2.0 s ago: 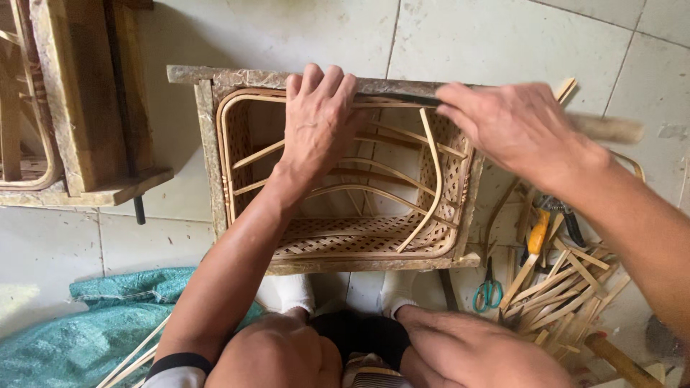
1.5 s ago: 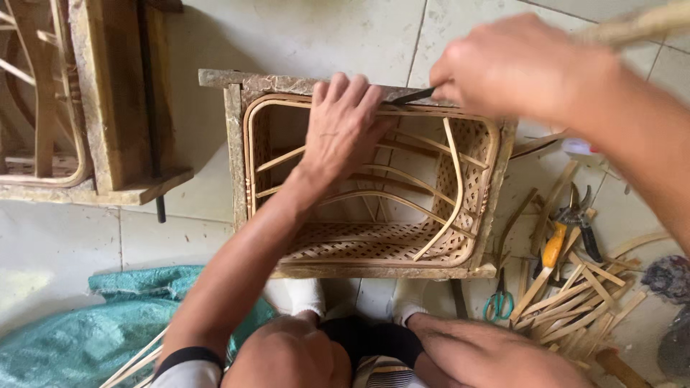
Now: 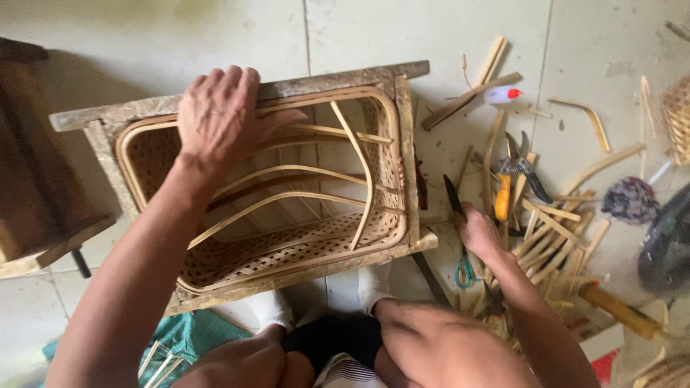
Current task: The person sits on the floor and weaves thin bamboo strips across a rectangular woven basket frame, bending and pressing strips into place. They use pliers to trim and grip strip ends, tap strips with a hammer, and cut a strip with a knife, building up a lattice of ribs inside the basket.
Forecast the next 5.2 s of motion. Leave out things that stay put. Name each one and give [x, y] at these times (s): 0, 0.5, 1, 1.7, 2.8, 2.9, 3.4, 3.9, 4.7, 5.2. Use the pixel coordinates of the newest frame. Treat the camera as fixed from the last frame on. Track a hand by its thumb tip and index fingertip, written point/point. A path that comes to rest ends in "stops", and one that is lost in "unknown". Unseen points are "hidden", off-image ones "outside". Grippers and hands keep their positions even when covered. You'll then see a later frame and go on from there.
woven basket in wooden frame: [262, 189] [261, 187] [267, 180] [286, 174] [265, 184] [267, 183] [278, 179] [287, 170] [298, 169] [294, 169]
knife with dark blade and wooden handle: [460, 213] [441, 216] stops
thin bent bamboo strip: [474, 92] [474, 92] [504, 61] [344, 160] [329, 180] [326, 167] stops
thin bent bamboo strip: [481, 75] [481, 75] [481, 75] [481, 75] [481, 75] [481, 75] [472, 89] [325, 159] [309, 170] [310, 169]
left hand: [293, 120]/[242, 87] [288, 125]/[240, 90] [283, 283]/[278, 238] [286, 274]/[293, 248] [278, 114]/[297, 86] [270, 116]/[266, 73] [264, 117]/[226, 79] [267, 280]/[267, 247] [284, 275]/[282, 249] [282, 268]/[285, 238]
right hand: [459, 216]/[461, 204] [469, 171]/[468, 164] [467, 68]/[461, 60] [341, 136]/[341, 107] [297, 148]/[302, 117] [348, 126]/[346, 108] [460, 67]/[452, 57] [320, 129]/[317, 101] [293, 133]/[288, 106] [289, 133]/[282, 105]

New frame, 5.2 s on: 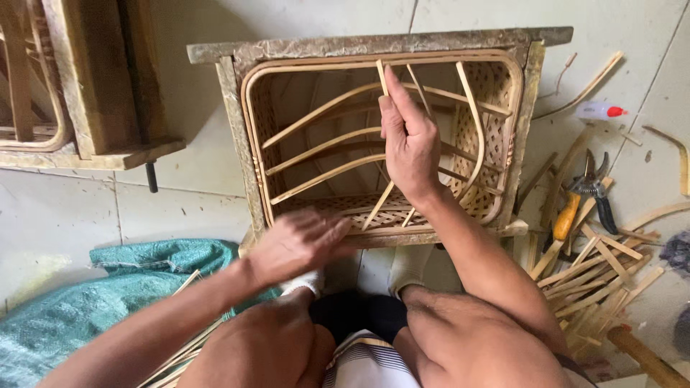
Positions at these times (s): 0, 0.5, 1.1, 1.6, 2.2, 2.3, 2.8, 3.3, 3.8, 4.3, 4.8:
woven basket in wooden frame: [379, 142] [371, 151] [358, 148] [381, 139] [394, 144] [394, 146] [389, 146] [387, 147] [394, 149] [355, 135] [333, 58]
thin bent bamboo strip: [392, 145] [376, 163] [388, 151] stops
thin bent bamboo strip: [582, 95] [582, 95] [568, 109] [457, 141] [356, 150] [356, 148] [349, 155] [341, 161] [316, 34] stops
left hand: [338, 240]/[349, 210] [339, 96]/[369, 72] [290, 266]/[300, 229] [300, 253]/[303, 223] [302, 252]/[310, 224] [306, 256]/[311, 226] [290, 81]/[321, 58] [282, 81]/[308, 63] [267, 116]/[294, 93] [280, 265]/[307, 231] [275, 180]/[287, 149]
right hand: [384, 103]/[388, 72] [364, 115]/[363, 88] [533, 116]/[534, 110] [469, 95]/[474, 74] [348, 100]/[351, 68] [348, 102]/[350, 69] [327, 107]/[325, 76] [314, 110]/[312, 85] [377, 146]/[389, 111] [470, 216]/[491, 192] [464, 226]/[470, 220]

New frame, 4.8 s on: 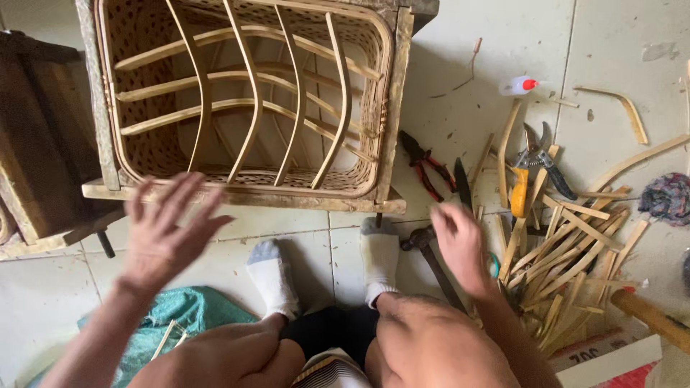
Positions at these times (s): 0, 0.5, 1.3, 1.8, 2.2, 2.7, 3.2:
woven basket in wooden frame: [248, 92] [248, 91] [252, 86] [251, 89] [247, 86] [259, 85] [274, 64]
hammer: [442, 280] [455, 269] [434, 175] [441, 177] [443, 110] [447, 13] [457, 167]
left hand: [224, 214]/[221, 184] [233, 207]/[251, 185] [236, 203]/[254, 178] [231, 202]/[252, 177] [249, 206]/[251, 177] [231, 192]/[198, 162] [190, 88]/[142, 46]
right hand: [427, 219]/[435, 212] [442, 257]/[445, 255] [423, 154]/[428, 154] [427, 155]/[431, 164] [429, 93]/[432, 109] outside [452, 120]/[459, 133]

